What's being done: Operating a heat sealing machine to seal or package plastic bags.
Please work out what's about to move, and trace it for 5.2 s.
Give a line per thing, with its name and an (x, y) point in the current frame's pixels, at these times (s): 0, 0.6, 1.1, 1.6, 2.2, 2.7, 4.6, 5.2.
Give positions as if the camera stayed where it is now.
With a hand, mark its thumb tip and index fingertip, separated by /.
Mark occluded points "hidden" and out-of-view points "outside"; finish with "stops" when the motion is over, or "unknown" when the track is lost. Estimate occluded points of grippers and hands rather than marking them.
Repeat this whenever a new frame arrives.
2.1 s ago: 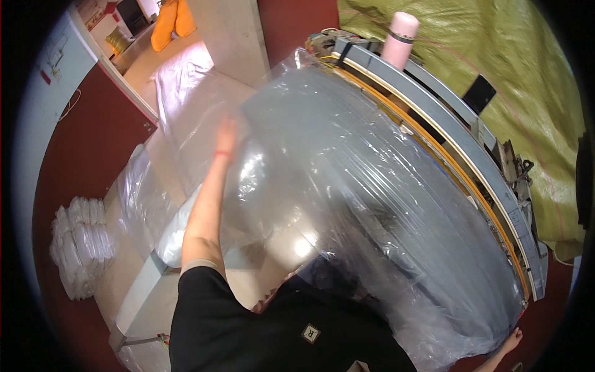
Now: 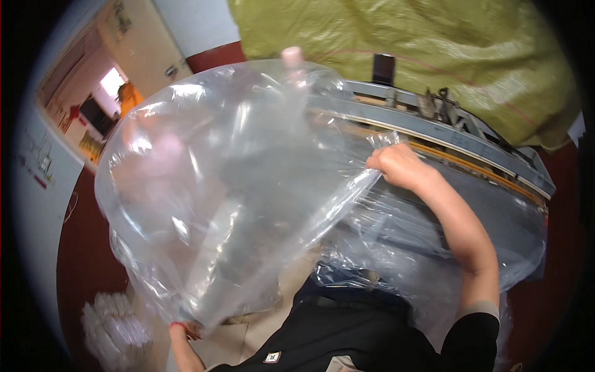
large clear plastic bag: (232, 191) (377, 216) (457, 236) (459, 237) (458, 237) (463, 244) (383, 228) (421, 229)
left hand: (181, 316)/(177, 303) (431, 189)/(434, 150) (466, 179)/(463, 184) (456, 184)/(455, 186) (444, 187)/(444, 188) (424, 210)/(419, 208) (340, 161)/(343, 150) (315, 120)/(316, 121)
right hand: (388, 168)/(374, 167) (441, 226)/(440, 221) (520, 227)/(518, 216) (508, 219)/(499, 217) (510, 213)/(500, 216) (522, 232)/(525, 227) (554, 256)/(554, 254) (556, 245)/(555, 243)

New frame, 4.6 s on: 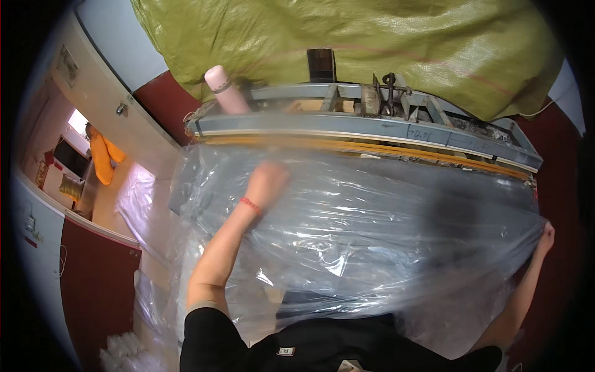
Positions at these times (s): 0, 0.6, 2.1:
large clear plastic bag: (349, 237) (387, 238) (311, 233)
left hand: (286, 178)/(288, 165) (252, 140)/(254, 140) (199, 183)/(199, 183)
right hand: (550, 226)/(550, 224) (551, 217)/(549, 215) (412, 189)/(416, 191)

